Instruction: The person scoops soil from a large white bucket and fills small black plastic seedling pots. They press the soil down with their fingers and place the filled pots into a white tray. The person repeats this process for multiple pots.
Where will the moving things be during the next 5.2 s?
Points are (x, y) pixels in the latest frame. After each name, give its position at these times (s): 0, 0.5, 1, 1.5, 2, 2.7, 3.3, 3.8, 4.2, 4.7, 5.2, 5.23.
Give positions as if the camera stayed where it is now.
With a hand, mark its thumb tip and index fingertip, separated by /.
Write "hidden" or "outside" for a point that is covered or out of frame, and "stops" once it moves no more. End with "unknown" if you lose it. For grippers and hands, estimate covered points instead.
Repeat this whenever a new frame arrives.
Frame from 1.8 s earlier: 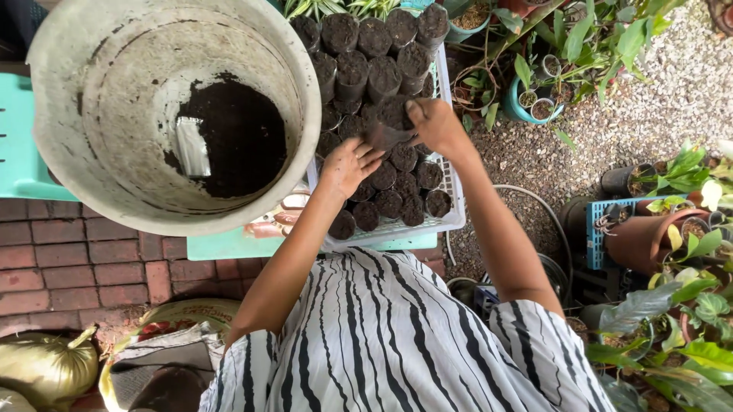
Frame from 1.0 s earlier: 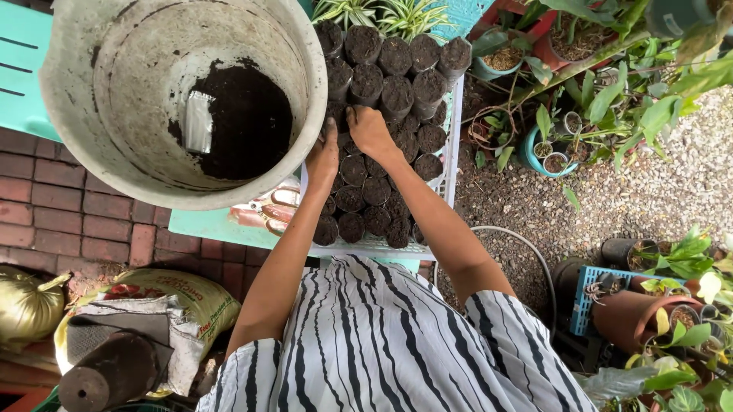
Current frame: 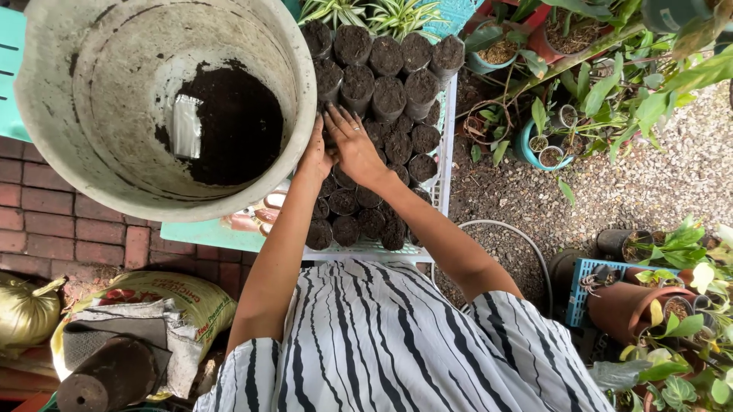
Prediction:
left hand: (316, 115)/(326, 116) (320, 110)/(319, 120) (340, 167)/(323, 143) (333, 140)/(325, 117) (330, 144)/(327, 117) (321, 136)/(322, 122) (321, 135)/(320, 123) (321, 136)/(321, 111) (326, 136)/(322, 112) (322, 134)/(321, 114) stops
right hand: (337, 149)/(327, 111) (402, 132)/(391, 116) (392, 157)/(386, 134) (370, 167)/(369, 147) (378, 172)/(364, 155) (350, 119)/(355, 104) (332, 103)/(322, 96) (353, 108)/(331, 84) (350, 130)/(343, 88) (351, 133)/(343, 89) (347, 127)/(334, 90) (347, 126)/(334, 88)

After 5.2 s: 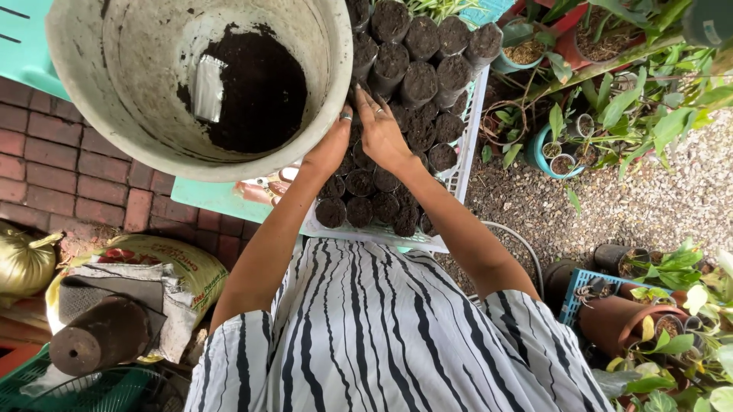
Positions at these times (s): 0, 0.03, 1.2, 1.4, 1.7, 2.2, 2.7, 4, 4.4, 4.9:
stack of flat clear plastic bags: (208, 89) (208, 89) (208, 89) (208, 89) (208, 89) (208, 89) (208, 89) (242, 105) (236, 109) (215, 117)
left hand: (336, 123)/(339, 107) (337, 125)/(340, 110) (343, 132)/(338, 105) (346, 135)/(346, 114) (357, 150)/(359, 119) (356, 158)/(360, 127) (275, 58)/(268, 62) (238, 79)/(237, 79) (237, 73)/(234, 75) (248, 32)/(243, 24)
right hand: (367, 124)/(360, 86) (367, 123)/(360, 83) (363, 127)/(354, 86) (362, 125)/(357, 91) (405, 117)/(402, 105) (380, 124)/(380, 102) (370, 120)/(369, 112) (285, 88)/(282, 76) (271, 74)/(272, 65) (266, 31)/(276, 27)

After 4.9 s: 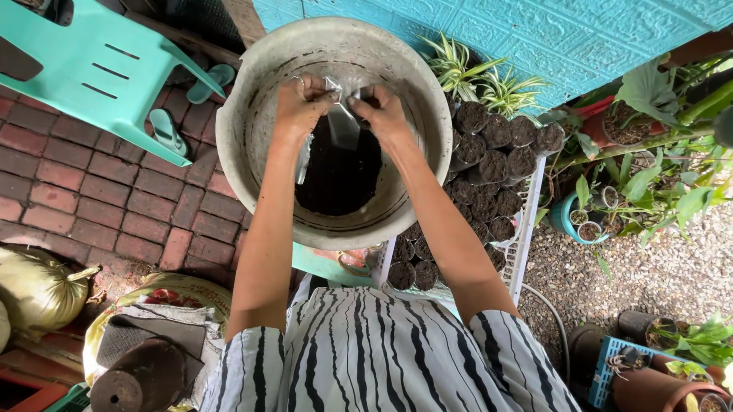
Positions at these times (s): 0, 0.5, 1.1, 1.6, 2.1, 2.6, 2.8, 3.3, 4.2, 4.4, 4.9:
small clear plastic seedling bag: (344, 120) (352, 130) (356, 146) (350, 129) (354, 137) (361, 140) (353, 141) (360, 127) (352, 120) (348, 118) (349, 130)
left hand: (334, 97)/(329, 90) (342, 101)/(337, 92) (358, 130)/(351, 98) (350, 110)/(349, 96) (345, 104)/(341, 110) (344, 112)/(336, 116) (349, 122)/(339, 127) (357, 113)/(348, 115) (333, 121)/(344, 121) (317, 118)/(336, 107) (335, 132)/(340, 126)
right hand: (352, 98)/(357, 94) (370, 92)/(372, 90) (355, 112)/(357, 107) (362, 121)/(366, 115) (366, 111)/(373, 117) (378, 103)/(374, 108) (379, 106)/(373, 101) (360, 125)/(374, 121) (355, 131)/(369, 125) (354, 133)/(364, 125) (405, 118)/(400, 105)

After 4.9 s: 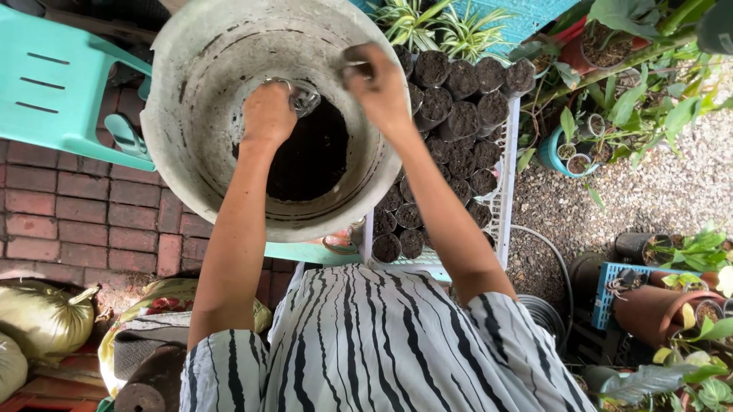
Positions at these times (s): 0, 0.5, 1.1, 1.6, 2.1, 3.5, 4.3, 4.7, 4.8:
soil-filled plastic seedling pot: hidden hidden (461, 154) (537, 154) (538, 120) (522, 99) stops
small clear plastic seedling bag: (301, 100) (300, 119) stops
left hand: (287, 105)/(291, 97) (294, 115)/(292, 114) (441, 93)/(450, 82) (443, 137)/(470, 114) (439, 138)/(464, 119) (424, 142)/(448, 130) (443, 121)/(474, 98) (442, 119)/(470, 99) (445, 119)/(468, 98)
right hand: (352, 74)/(344, 60) (407, 131)/(421, 135) (451, 155)/(453, 158) (523, 167)/(511, 168) (526, 128)/(519, 133) (509, 93)/(502, 97) (500, 94)/(498, 94) (498, 92)/(502, 89) (483, 100)/(509, 82)

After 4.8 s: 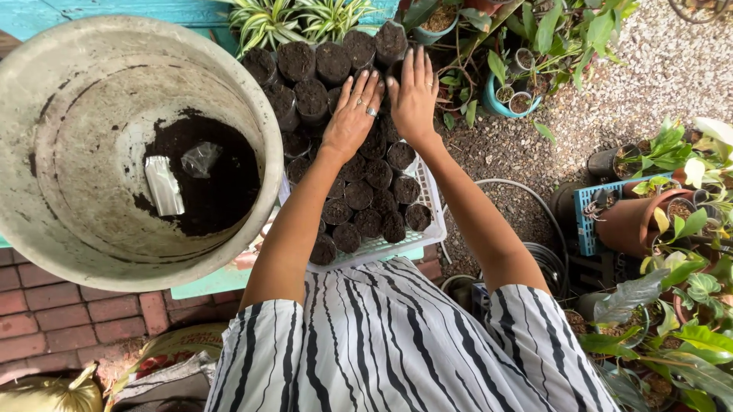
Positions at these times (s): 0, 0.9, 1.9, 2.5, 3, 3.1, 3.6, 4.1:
small clear plastic seedling bag: (200, 159) (200, 159) (200, 159) (231, 142) (230, 122) (223, 113) (138, 93) (142, 96)
stack of flat clear plastic bags: (164, 185) (164, 185) (164, 185) (164, 185) (164, 185) (164, 185) (190, 188) (201, 148)
left hand: (364, 109)/(378, 82) (319, 126)/(304, 95) (282, 119)/(290, 107) (232, 163)/(234, 159) (223, 121)/(227, 117) (210, 123)/(224, 110) (154, 112)/(144, 87) (159, 119)/(149, 94)
right hand: (394, 78)/(414, 52) (339, 135)/(338, 94) (328, 72)/(331, 67) (261, 151)/(263, 144) (245, 123)/(246, 93) (250, 110)/(248, 82) (224, 171)/(203, 167) (197, 168)/(191, 168)

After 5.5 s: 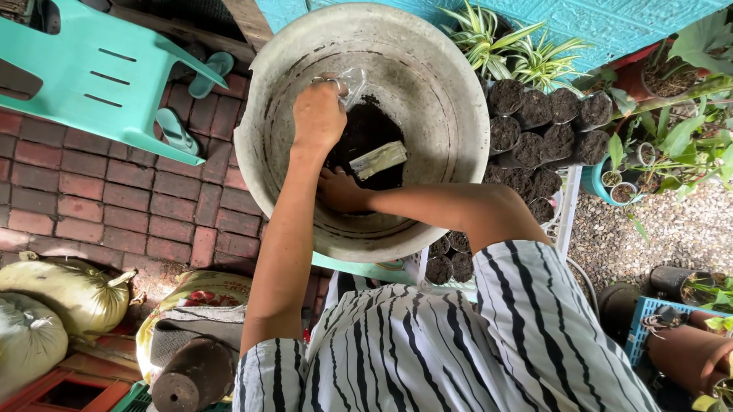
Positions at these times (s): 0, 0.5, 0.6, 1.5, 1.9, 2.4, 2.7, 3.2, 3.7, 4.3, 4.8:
small clear plastic seedling bag: (349, 87) (354, 97) (351, 97) (361, 112) (353, 101) (352, 95) (343, 95) (350, 97) (345, 93) (352, 101) (352, 99)
stack of flat clear plastic bags: (378, 159) (378, 159) (378, 159) (378, 159) (378, 159) (378, 159) (378, 159) (370, 149) (383, 119) stops
left hand: (335, 101)/(344, 90) (333, 105)/(349, 93) (333, 104)/(352, 92) (351, 116)/(342, 101) (361, 108)/(359, 91) (354, 112)/(366, 82) (337, 103)/(339, 86) (338, 110)/(345, 87) (330, 103)/(344, 79) (338, 110)/(352, 87) (336, 108)/(350, 84)
right hand: (315, 195)/(308, 177) (329, 208)/(327, 204) (329, 209)/(332, 201) (362, 70)/(362, 60) (364, 93)/(361, 83) (362, 118)/(369, 112) (377, 125)/(377, 121) (377, 143)/(375, 142) (368, 123)/(369, 117) (326, 212)/(335, 196) (359, 188)/(344, 175)

